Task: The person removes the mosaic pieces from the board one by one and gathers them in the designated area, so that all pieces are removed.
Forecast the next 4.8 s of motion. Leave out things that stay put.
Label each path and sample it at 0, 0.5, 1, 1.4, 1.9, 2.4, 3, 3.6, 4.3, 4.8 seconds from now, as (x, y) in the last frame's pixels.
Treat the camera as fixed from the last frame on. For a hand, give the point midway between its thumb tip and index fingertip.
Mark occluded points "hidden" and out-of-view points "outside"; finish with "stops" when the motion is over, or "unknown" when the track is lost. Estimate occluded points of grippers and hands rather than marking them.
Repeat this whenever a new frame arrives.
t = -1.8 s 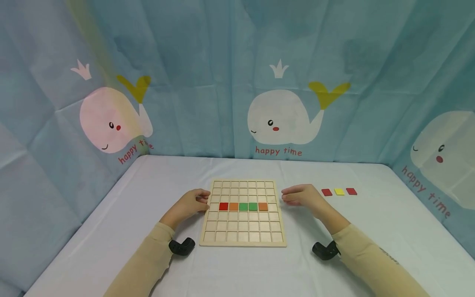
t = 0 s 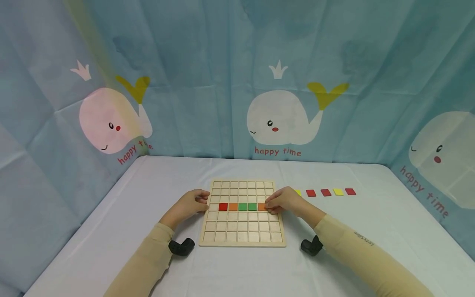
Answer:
orange square mosaic tile: (262, 207) (261, 207) (262, 207) (262, 206) (277, 205) (292, 204) (300, 204) stops
right hand: (261, 206) (261, 206) (260, 205) (260, 204) (274, 202) (289, 203) (299, 202) (298, 202) (297, 199) (274, 201)

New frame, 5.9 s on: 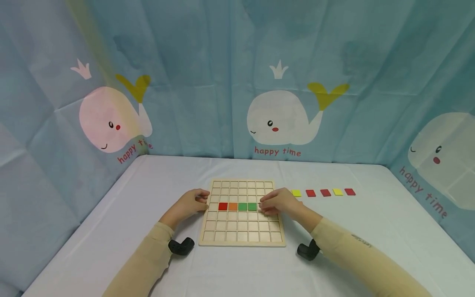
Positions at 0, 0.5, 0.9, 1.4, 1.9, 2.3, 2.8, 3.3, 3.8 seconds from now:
green square mosaic tile: (252, 206) (252, 206) (252, 206) (252, 207) (252, 206) (252, 206) (253, 206) (261, 205) (274, 204)
right hand: (255, 205) (252, 207) (251, 207) (250, 208) (250, 207) (250, 204) (252, 204) (259, 204) (272, 203)

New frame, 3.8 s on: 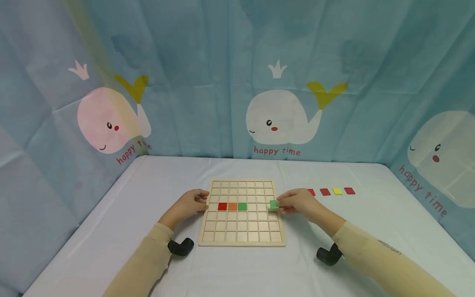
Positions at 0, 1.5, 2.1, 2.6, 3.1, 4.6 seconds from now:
green square mosaic tile: (274, 204) (301, 201) (310, 201) (314, 203) stops
right hand: (272, 203) (301, 201) (310, 199) (315, 202) (314, 202) (314, 206)

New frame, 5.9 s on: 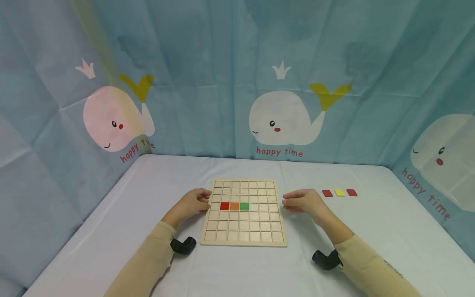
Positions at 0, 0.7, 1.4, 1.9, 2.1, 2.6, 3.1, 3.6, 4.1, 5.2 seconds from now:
green square mosaic tile: (244, 206) (244, 206) (244, 206) (244, 206) (244, 206) (244, 206) (244, 206) (244, 206) (244, 206) (274, 204)
right hand: (279, 201) (250, 199) (242, 205) (242, 207) (242, 207) (242, 207) (242, 205) (241, 204) (241, 204) (273, 203)

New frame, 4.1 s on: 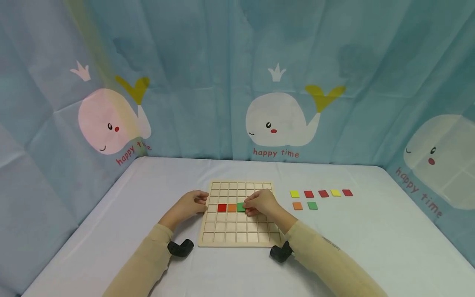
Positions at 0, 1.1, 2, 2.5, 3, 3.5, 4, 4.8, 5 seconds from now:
green square mosaic tile: (241, 207) (272, 205) (297, 199) (306, 198) (315, 199) (325, 200) (330, 203) stops
right hand: (238, 205) (270, 203) (296, 197) (306, 196) (315, 198) (323, 200) (331, 203) stops

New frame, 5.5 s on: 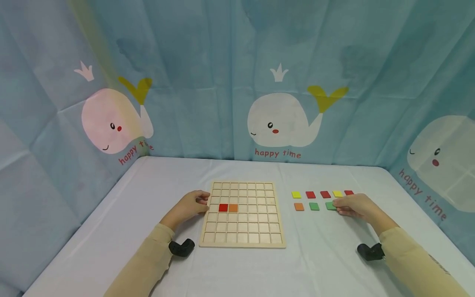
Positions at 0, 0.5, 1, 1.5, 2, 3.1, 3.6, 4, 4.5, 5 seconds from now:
right hand: (332, 205) (331, 205) (331, 205) (323, 198) (295, 200) (262, 204) (249, 206) (241, 207) (234, 208) (232, 208)

